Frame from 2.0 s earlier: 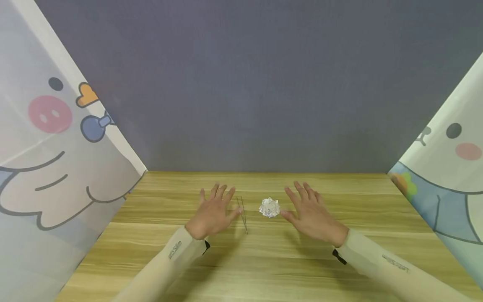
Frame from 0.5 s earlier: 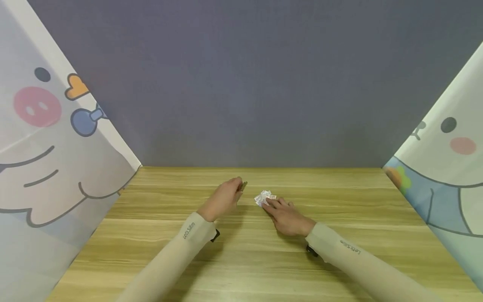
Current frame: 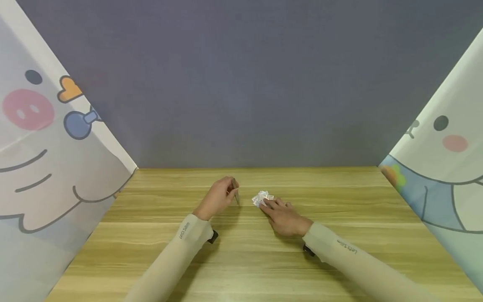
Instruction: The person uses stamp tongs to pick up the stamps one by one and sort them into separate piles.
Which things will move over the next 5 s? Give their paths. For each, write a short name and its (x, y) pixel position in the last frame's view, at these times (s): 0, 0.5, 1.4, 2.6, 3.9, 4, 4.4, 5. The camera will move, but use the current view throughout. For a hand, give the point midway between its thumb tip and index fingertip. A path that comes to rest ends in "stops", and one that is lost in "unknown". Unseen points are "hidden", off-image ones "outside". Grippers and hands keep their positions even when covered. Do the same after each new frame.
metal stamp tongs: (236, 194) (237, 191) (250, 182) (251, 184) (253, 185) (254, 186) (254, 185) (251, 182)
left hand: (237, 192) (239, 194) (251, 183) (251, 183) (255, 185) (256, 187) (257, 187) (253, 184)

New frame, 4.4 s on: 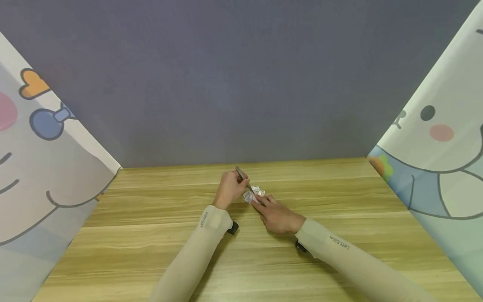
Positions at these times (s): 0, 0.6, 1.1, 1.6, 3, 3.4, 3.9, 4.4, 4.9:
metal stamp tongs: (245, 180) (242, 177) (225, 173) (198, 175) (199, 172) (220, 175) (240, 179) stops
small white postage stamp: hidden (249, 195) (238, 190) (209, 191) (203, 187) stops
left hand: (248, 182) (244, 179) (228, 175) (198, 176) (200, 172) (221, 176) (242, 181) stops

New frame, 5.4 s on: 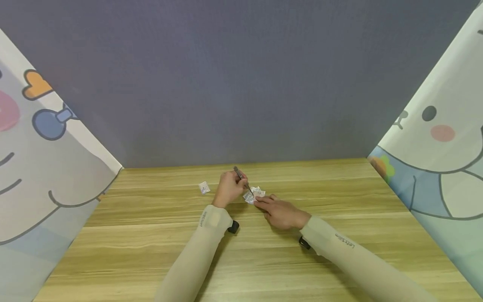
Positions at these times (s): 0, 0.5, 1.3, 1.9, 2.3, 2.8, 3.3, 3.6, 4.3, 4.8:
metal stamp tongs: (244, 180) (242, 179) (245, 181) (244, 182) (245, 181) (244, 180) (230, 178) (213, 176) (187, 176) (182, 176)
small white postage stamp: hidden hidden hidden hidden hidden (250, 196) (242, 193) (224, 190) (202, 189) (198, 191)
left hand: (246, 183) (243, 180) (247, 182) (247, 183) (248, 183) (247, 182) (232, 177) (212, 176) (185, 176) (182, 177)

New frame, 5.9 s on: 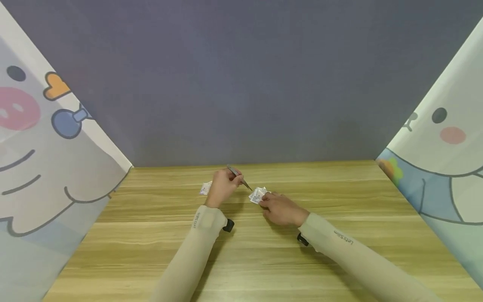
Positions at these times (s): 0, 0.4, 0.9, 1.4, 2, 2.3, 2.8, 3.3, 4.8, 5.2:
metal stamp tongs: (240, 178) (245, 179) (249, 179) (249, 179) (253, 181) (252, 180) (246, 177) (232, 173) stops
small cream postage stamp: hidden hidden hidden hidden hidden hidden (254, 195) (246, 192) (241, 196) (240, 196)
left hand: (241, 179) (247, 179) (251, 179) (251, 179) (255, 183) (254, 182) (248, 177) (233, 173) (231, 178) (231, 177)
right hand: (261, 210) (262, 209) (267, 209) (267, 209) (267, 209) (267, 210) (266, 209) (264, 205) (246, 209) (245, 209)

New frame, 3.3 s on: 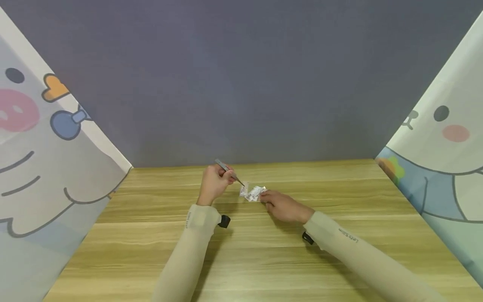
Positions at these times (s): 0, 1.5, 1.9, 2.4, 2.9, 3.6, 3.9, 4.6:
metal stamp tongs: (230, 173) (229, 178) (229, 177) (226, 178) (226, 177) (196, 171) (190, 175) (200, 171)
small cream postage stamp: (244, 191) (240, 195) (239, 196) (240, 195) (239, 195) (212, 187) (207, 189) (206, 189)
left hand: (231, 172) (229, 178) (230, 177) (226, 178) (227, 176) (195, 171) (188, 174) (199, 171)
right hand: (262, 204) (244, 209) (244, 208) (244, 209) (243, 208) (246, 208) (248, 207) (258, 208)

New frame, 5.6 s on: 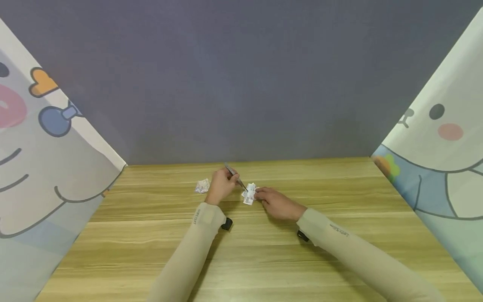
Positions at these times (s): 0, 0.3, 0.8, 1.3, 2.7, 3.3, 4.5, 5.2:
metal stamp tongs: (236, 178) (233, 176) (237, 178) (237, 177) (242, 169) (269, 167) (242, 170) (232, 174)
white rectangular postage stamp: hidden hidden hidden hidden (256, 188) (281, 186) (290, 186) (290, 186)
left hand: (237, 178) (235, 177) (237, 178) (238, 177) (243, 169) (270, 166) (243, 169) (233, 173)
right hand: (258, 201) (255, 205) (254, 208) (254, 207) (275, 189) (293, 181) (268, 193) (248, 204)

